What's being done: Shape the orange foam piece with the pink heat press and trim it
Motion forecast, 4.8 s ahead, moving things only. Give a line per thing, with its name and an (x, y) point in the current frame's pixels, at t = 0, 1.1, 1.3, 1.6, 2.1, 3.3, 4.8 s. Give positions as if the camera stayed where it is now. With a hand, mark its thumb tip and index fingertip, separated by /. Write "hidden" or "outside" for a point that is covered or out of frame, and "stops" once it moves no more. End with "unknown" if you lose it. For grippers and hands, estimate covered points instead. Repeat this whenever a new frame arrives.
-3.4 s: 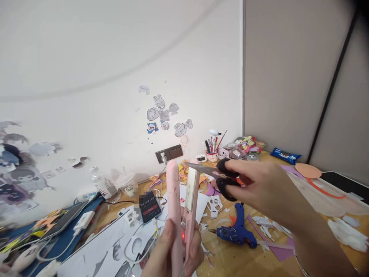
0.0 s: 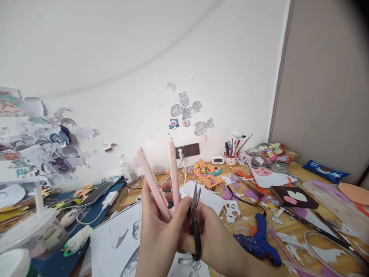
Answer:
pink heat press (mini hair straightener): (164, 192) (177, 191) (181, 189) (181, 191) (182, 192) (191, 199) (193, 202)
black-handled scissors: (194, 214) (215, 199) (212, 207) (204, 210) (206, 209) (212, 205) (222, 200)
left hand: (187, 193)/(159, 175) (175, 189)/(196, 193) (178, 192)/(198, 196) (180, 192)/(195, 200) (181, 199)/(196, 202) (196, 209)/(207, 217) (193, 208)/(209, 212)
right hand: (165, 252)/(169, 205) (205, 216)/(211, 227) (207, 235)/(219, 235) (202, 234)/(212, 240) (201, 230)/(214, 238) (203, 230)/(216, 235) (239, 214)/(247, 226)

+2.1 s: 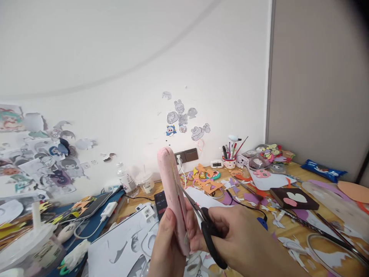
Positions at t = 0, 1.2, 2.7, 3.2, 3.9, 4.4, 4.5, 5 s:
pink heat press (mini hair straightener): (175, 200) (183, 207) (186, 210) (181, 207) (177, 206) (177, 207) stops
black-handled scissors: (200, 216) (205, 212) (217, 206) (213, 220) (204, 221) stops
left hand: (173, 208)/(189, 210) (186, 218)/(200, 225) (186, 216)/(202, 220) (183, 219)/(196, 224) (180, 219)/(194, 209) (183, 222)/(193, 208) (184, 222)/(193, 208) (185, 224)/(196, 211)
right hand: (195, 239)/(208, 247) (196, 238)/(209, 243) (234, 220)/(241, 232) (236, 232)/(239, 244) (223, 230)/(233, 247) (223, 232)/(232, 248) (222, 230)/(232, 247) (228, 231)/(233, 246)

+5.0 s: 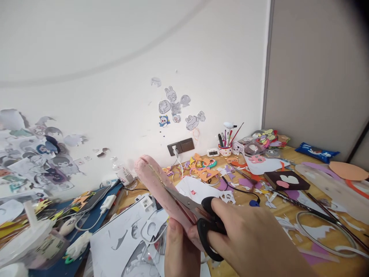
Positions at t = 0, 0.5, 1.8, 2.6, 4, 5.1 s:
pink heat press (mini hair straightener): (168, 200) (170, 201) (195, 209) (207, 210) (189, 202) (178, 200)
black-handled scissors: (197, 211) (197, 206) (228, 162) (284, 163) (226, 191) (200, 200)
left hand: (174, 214)/(186, 200) (177, 217)/(187, 203) (192, 220)/(216, 217) (205, 219)/(219, 233) (183, 205)/(204, 211) (183, 214)/(191, 202)
right hand: (219, 217)/(223, 231) (222, 217)/(222, 226) (221, 179)/(233, 188) (223, 174)/(240, 176) (240, 199)/(254, 210) (213, 211)/(222, 224)

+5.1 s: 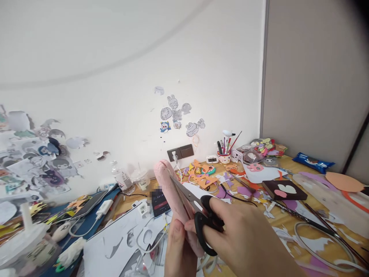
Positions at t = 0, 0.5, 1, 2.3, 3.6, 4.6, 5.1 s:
pink heat press (mini hair straightener): (176, 205) (177, 210) (178, 217) (200, 218) (185, 212) (192, 216) (191, 216)
black-handled scissors: (198, 205) (198, 207) (201, 203) (282, 178) (216, 195) (222, 180) (221, 176)
right hand: (211, 217)/(219, 230) (211, 220)/(220, 233) (211, 221)/(226, 233) (230, 189)/(242, 187) (228, 203)/(241, 213) (229, 196)/(238, 209) (241, 184)/(243, 188)

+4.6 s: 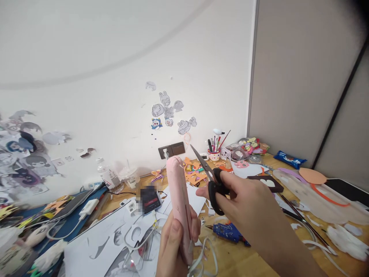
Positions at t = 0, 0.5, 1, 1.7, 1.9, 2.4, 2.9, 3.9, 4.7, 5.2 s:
pink heat press (mini hair straightener): (180, 209) (179, 209) (180, 211) (189, 211) (191, 213) (197, 217) (207, 221) (200, 209) (200, 212) (200, 213)
black-handled scissors: (209, 175) (208, 171) (209, 170) (252, 178) (250, 177) (269, 180) (331, 164) (261, 160) (234, 163) (229, 161)
left hand: (177, 218)/(196, 219) (175, 217)/(194, 218) (175, 217)/(195, 220) (185, 220)/(202, 232) (188, 222)/(205, 228) (194, 229)/(205, 236) (200, 234)/(214, 256) (200, 242)/(201, 212) unknown
right hand: (215, 189)/(223, 200) (227, 178)/(228, 181) (220, 177)/(225, 184) (204, 183)/(218, 182) (204, 185)/(221, 182) (215, 180)/(230, 184) (242, 168)/(259, 171) (278, 163)/(274, 164) (259, 160)/(245, 161) (253, 160)/(242, 162)

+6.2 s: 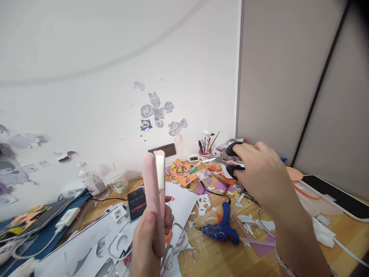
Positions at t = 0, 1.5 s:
pink heat press (mini hair straightener): (156, 202) (151, 208)
black-handled scissors: (226, 161) (203, 177)
left hand: (153, 207)/(168, 201) (142, 198)/(161, 208)
right hand: (244, 165)/(235, 161) (221, 173)/(206, 163)

